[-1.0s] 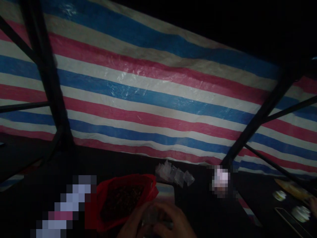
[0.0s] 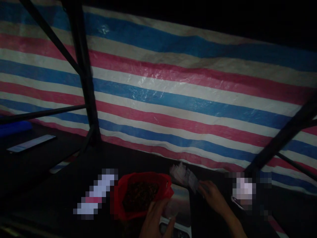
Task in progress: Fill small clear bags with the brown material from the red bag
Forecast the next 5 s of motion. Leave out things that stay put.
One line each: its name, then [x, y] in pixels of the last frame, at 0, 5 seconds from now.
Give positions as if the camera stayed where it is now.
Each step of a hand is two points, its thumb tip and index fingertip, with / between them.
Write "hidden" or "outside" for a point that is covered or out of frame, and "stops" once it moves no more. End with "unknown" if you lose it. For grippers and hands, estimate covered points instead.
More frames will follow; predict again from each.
left hand: [168, 217]/[172, 201] [158, 234]/[163, 215]

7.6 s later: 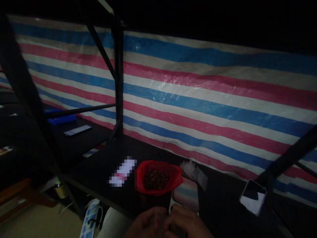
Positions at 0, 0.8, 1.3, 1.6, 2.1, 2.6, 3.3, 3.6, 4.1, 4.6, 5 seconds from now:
small clear zip bag: [159, 225] [133, 198] [138, 186] [137, 184] [155, 167] [158, 174] [140, 168] [142, 169] [145, 171] [152, 172] [142, 168]
small clear measuring cup: hidden hidden [151, 177] [150, 174] [165, 167] [160, 169] [157, 170] [156, 170] [154, 171] [154, 167] hidden
right hand: outside/[161, 230] [155, 179]/[157, 173] [154, 183]/[148, 181] [151, 180]/[148, 176] [163, 170]/[165, 164] [164, 173]/[153, 167] [164, 171]/[158, 170] [156, 175]/[149, 173] [155, 174]/[153, 168] [158, 168]/[149, 163] [162, 175]/[155, 173]

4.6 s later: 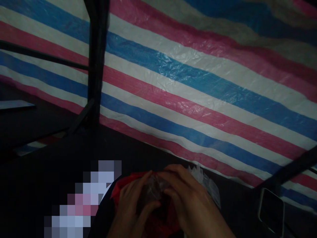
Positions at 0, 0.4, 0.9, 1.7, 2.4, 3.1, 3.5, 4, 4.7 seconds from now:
small clear zip bag: [151, 191] [133, 185] [132, 182] [156, 188] [127, 186] [135, 182] [152, 188] [151, 189] [135, 183]
small clear measuring cup: [161, 185] hidden hidden [166, 183] [159, 189] [152, 195] [164, 182] [163, 179] [156, 190]
left hand: [152, 195]/[150, 176] [138, 181]/[133, 171] [136, 172]/[134, 169] [156, 193]/[152, 175] [133, 182]/[127, 172] [141, 180]/[133, 168] [154, 193]/[150, 176] [152, 191]/[150, 176] [133, 175]/[134, 168]
right hand: [170, 187]/[151, 177] [168, 195]/[155, 189] [147, 207]/[131, 196] [174, 187]/[157, 173] [166, 191]/[152, 186] [155, 201]/[149, 188] [170, 188]/[162, 175] [171, 186]/[158, 175] [164, 192]/[152, 187]

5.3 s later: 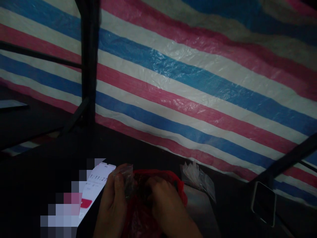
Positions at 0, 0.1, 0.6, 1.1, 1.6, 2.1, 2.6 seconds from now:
small clear zip bag: [126, 180] [126, 181] [129, 177] [152, 184] [150, 184] stops
small clear measuring cup: [145, 195] [144, 196] [145, 192] [163, 180] [162, 177] stops
left hand: [118, 172]/[125, 168] [118, 172]/[125, 168] [129, 170]/[127, 164] [147, 193]/[149, 175] [149, 189]/[148, 172] [147, 191]/[149, 173] [148, 187]/[146, 170]
right hand: [156, 201]/[141, 194] [153, 202]/[137, 193] [149, 196]/[144, 185] [170, 188]/[154, 177] [167, 185]/[159, 173] [168, 183]/[153, 173] [167, 182]/[158, 170]

